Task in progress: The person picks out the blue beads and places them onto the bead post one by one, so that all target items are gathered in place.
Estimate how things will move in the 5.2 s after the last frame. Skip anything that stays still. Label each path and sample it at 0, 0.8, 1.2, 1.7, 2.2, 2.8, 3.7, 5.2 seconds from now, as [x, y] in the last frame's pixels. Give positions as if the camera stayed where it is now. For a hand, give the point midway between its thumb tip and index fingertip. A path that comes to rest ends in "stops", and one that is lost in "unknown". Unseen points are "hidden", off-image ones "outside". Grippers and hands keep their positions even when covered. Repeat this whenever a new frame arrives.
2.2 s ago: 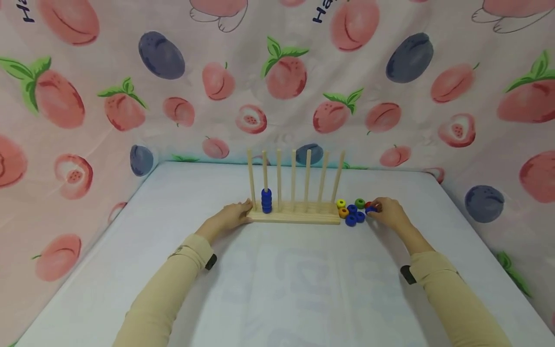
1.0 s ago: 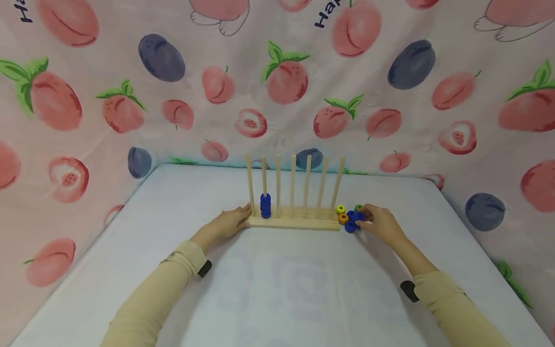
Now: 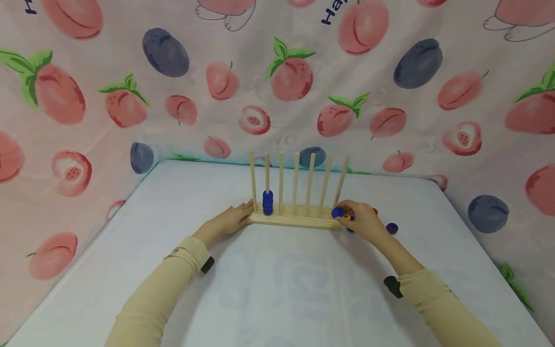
blue bead: [337, 213] [317, 207] [305, 204] [290, 204] [279, 195] [271, 175] [269, 153] [267, 188]
right hand: [338, 214] [318, 207] [306, 204] [291, 203] [280, 194] [272, 175] [271, 154] [269, 147]

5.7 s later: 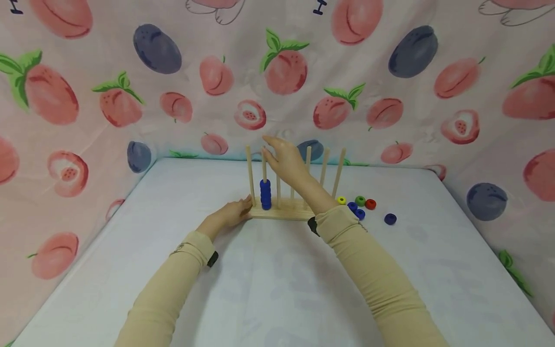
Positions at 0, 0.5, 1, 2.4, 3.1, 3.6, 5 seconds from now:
right hand: [264, 143] [266, 141] [267, 144] [318, 167] [344, 183] [355, 194] [362, 215]

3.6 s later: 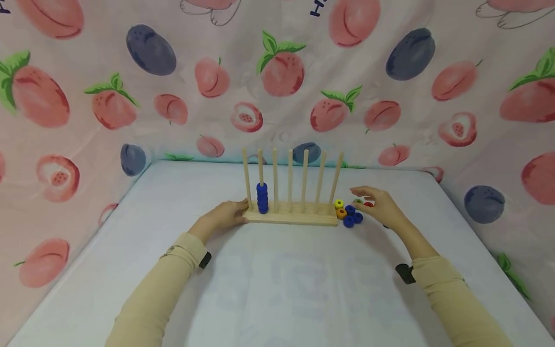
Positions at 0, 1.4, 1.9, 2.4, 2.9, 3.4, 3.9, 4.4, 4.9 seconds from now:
blue bead: [357, 218] [357, 218] [357, 217] [359, 217] [359, 216] [359, 218] [359, 219] [351, 221] [333, 222]
right hand: [353, 198] [360, 218] [359, 218] [360, 217] [360, 217] [361, 218] [361, 219] [352, 221] [334, 221]

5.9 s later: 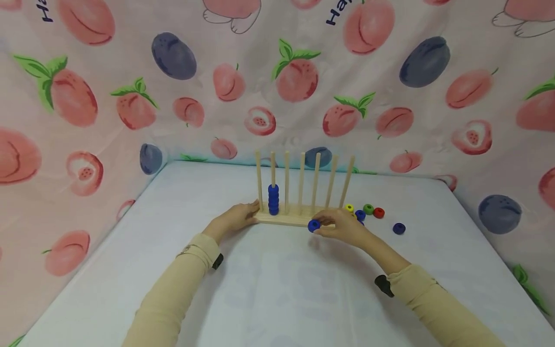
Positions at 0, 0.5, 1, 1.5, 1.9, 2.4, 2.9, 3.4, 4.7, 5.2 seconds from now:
blue bead: [314, 226] [299, 225] [293, 220] [285, 211] [282, 194] [278, 181] [277, 160] [274, 153] [273, 182] [273, 182]
right hand: [314, 227] [300, 224] [294, 220] [285, 212] [282, 195] [280, 181] [279, 161] [275, 154] stops

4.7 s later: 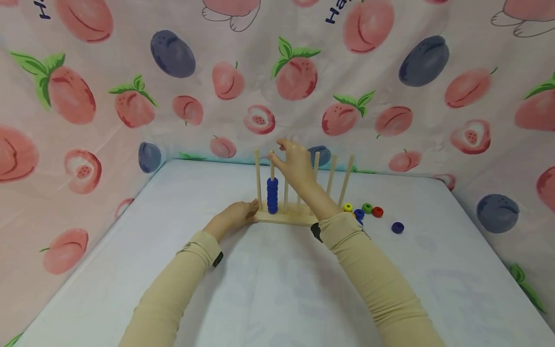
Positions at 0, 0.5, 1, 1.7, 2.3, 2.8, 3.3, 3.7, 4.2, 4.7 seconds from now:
right hand: [274, 147] [276, 149] [277, 152] [288, 167] [314, 176] [325, 189] [341, 200] [351, 204] [353, 212] [360, 225]

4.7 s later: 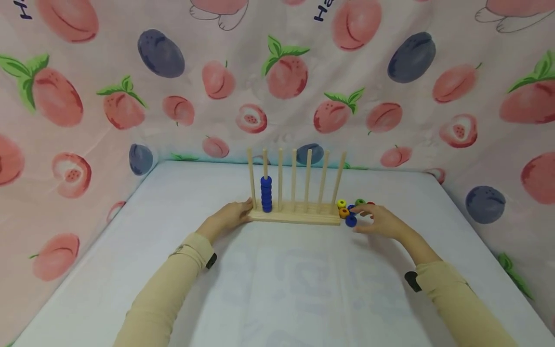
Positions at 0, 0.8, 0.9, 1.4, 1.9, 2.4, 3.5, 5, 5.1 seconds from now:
blue bead: [350, 221] [350, 221] [351, 220] [352, 221] [352, 219] [352, 220] [352, 218] [309, 209] [305, 207]
right hand: [353, 221] [354, 222] [354, 222] [353, 221] [354, 220] [354, 220] [354, 218] [310, 210] [306, 209]

